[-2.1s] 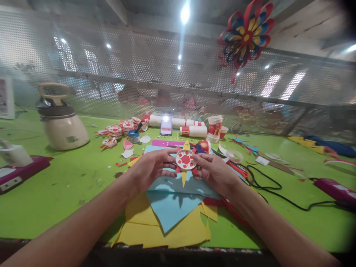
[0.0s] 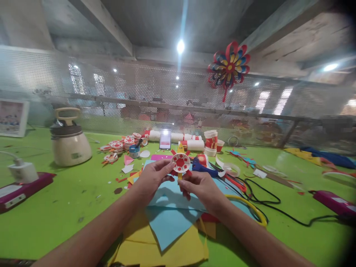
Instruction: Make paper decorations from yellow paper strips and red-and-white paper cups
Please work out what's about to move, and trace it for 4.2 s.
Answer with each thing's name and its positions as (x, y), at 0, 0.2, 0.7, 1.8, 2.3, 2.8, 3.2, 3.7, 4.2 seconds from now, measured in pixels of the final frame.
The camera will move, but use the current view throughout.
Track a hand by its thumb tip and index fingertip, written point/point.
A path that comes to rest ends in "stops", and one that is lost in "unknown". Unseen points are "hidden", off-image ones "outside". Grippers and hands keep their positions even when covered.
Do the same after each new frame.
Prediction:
red-and-white paper turtle with yellow head and tail: (181, 162) (181, 162) (182, 163) (191, 179) (192, 181) (177, 157) (181, 163) (181, 165) (176, 161)
left hand: (176, 164)/(180, 164) (176, 164)/(182, 163) (177, 163)/(181, 162) (187, 178)/(189, 182) (186, 180)/(189, 184) (174, 161)/(174, 163) (177, 164)/(180, 167) (177, 165)/(181, 166) (173, 161)/(175, 164)
right hand: (177, 181)/(183, 189) (177, 182)/(183, 189) (178, 183)/(183, 189) (195, 164)/(196, 169) (197, 161)/(195, 168) (186, 175)/(184, 177) (178, 181)/(181, 187) (177, 184)/(181, 191) (177, 201)/(180, 207)

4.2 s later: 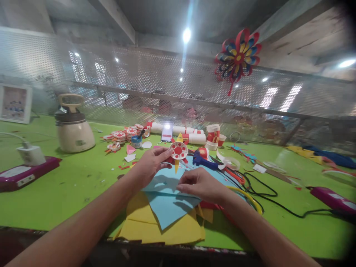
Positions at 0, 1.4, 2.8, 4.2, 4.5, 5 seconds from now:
red-and-white paper turtle with yellow head and tail: (179, 151) (168, 153) (174, 151) (174, 150) (180, 154) (186, 166)
large scissors with red and yellow handles: (216, 188) (216, 188) (216, 188) (223, 181) (213, 178) (213, 178)
left hand: (176, 151)/(177, 154) (165, 151)/(165, 153) (170, 151)/(169, 153) (171, 148)/(173, 146) (175, 150)/(179, 148) (181, 162)/(185, 158)
right hand: (178, 189)/(180, 194) (182, 175)/(182, 180) (198, 152)/(195, 157) (228, 192)/(221, 184) (221, 175)/(218, 168) (194, 147)/(194, 154)

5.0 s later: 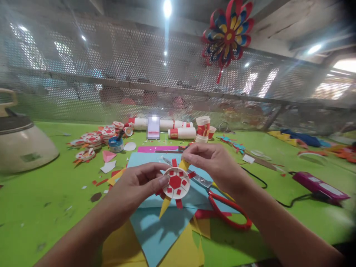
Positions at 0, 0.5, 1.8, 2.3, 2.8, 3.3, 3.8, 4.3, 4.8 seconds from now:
red-and-white paper turtle with yellow head and tail: (176, 182) (174, 180) (176, 192) (176, 194) (175, 196) (171, 186) (165, 177) (160, 165) (155, 158)
left hand: (170, 179)/(175, 169) (166, 174)/(172, 164) (170, 183)/(177, 177) (170, 183)/(177, 179) (170, 183)/(177, 176) (166, 177)/(172, 173) (163, 169)/(166, 165) (156, 161)/(158, 155) (151, 158)/(148, 158)
right hand: (185, 157)/(186, 164) (198, 141)/(189, 152) (190, 179)/(187, 175) (190, 180)/(187, 177) (189, 182)/(188, 182) (195, 162)/(190, 161) (206, 177)/(205, 179) (214, 176)/(214, 181) (182, 192)/(181, 197)

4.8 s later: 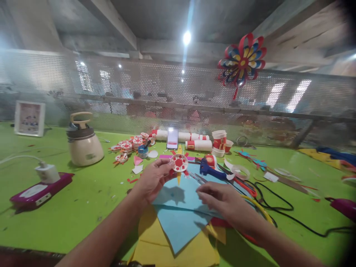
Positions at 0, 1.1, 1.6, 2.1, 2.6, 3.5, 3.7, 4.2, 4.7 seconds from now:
right hand: (200, 194)/(199, 199) (174, 187)/(174, 193) (173, 184)/(176, 194) (174, 182)/(177, 194) (173, 183)/(176, 194) (172, 183)/(175, 195) (170, 190)/(172, 201) (172, 203)/(175, 214) (173, 206)/(172, 216)

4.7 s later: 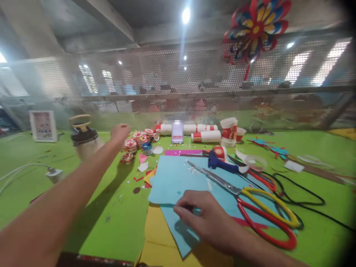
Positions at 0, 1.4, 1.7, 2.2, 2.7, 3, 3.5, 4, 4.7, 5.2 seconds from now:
short stack of nested paper cups: (206, 137) (206, 137) (204, 136) (199, 136) (191, 165) (191, 151) (198, 136) stops
red-and-white paper cup: hidden hidden hidden hidden (175, 168) (165, 163) (169, 162) (182, 174) (193, 168) (184, 166)
left hand: (133, 123)/(132, 122) (174, 179)/(175, 179) (175, 181)/(175, 183) (173, 165)/(172, 153) (183, 178)/(177, 157) (171, 166)/(165, 154) (176, 167)/(168, 149) (185, 185)/(186, 164) (195, 177)/(193, 160) (184, 165)/(183, 152)
right hand: (177, 207)/(176, 218) (205, 137)/(206, 133) (204, 136)/(204, 133) (205, 142)/(200, 132) (191, 173)/(181, 162) (201, 158)/(194, 148) (199, 139)/(198, 133) (192, 174)/(190, 168) (206, 180)/(207, 158) (207, 181)/(211, 166)

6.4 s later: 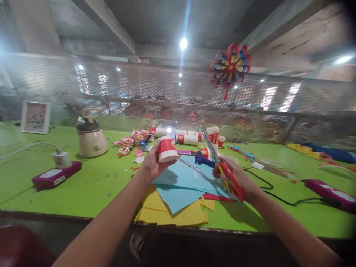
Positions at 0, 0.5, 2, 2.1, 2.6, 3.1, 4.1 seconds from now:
red-and-white paper cup: (167, 151) (151, 140) (162, 142) stops
large scissors with red and yellow handles: (215, 158) (185, 167) stops
left hand: (161, 140)/(171, 143) (140, 134)/(153, 134) (151, 136)/(159, 132) (151, 136)/(159, 131) (153, 137)/(161, 133) stops
right hand: (218, 173)/(214, 159) (181, 177)/(183, 177) (182, 178)/(180, 178) (182, 178)/(180, 177) (182, 176)/(178, 177) stops

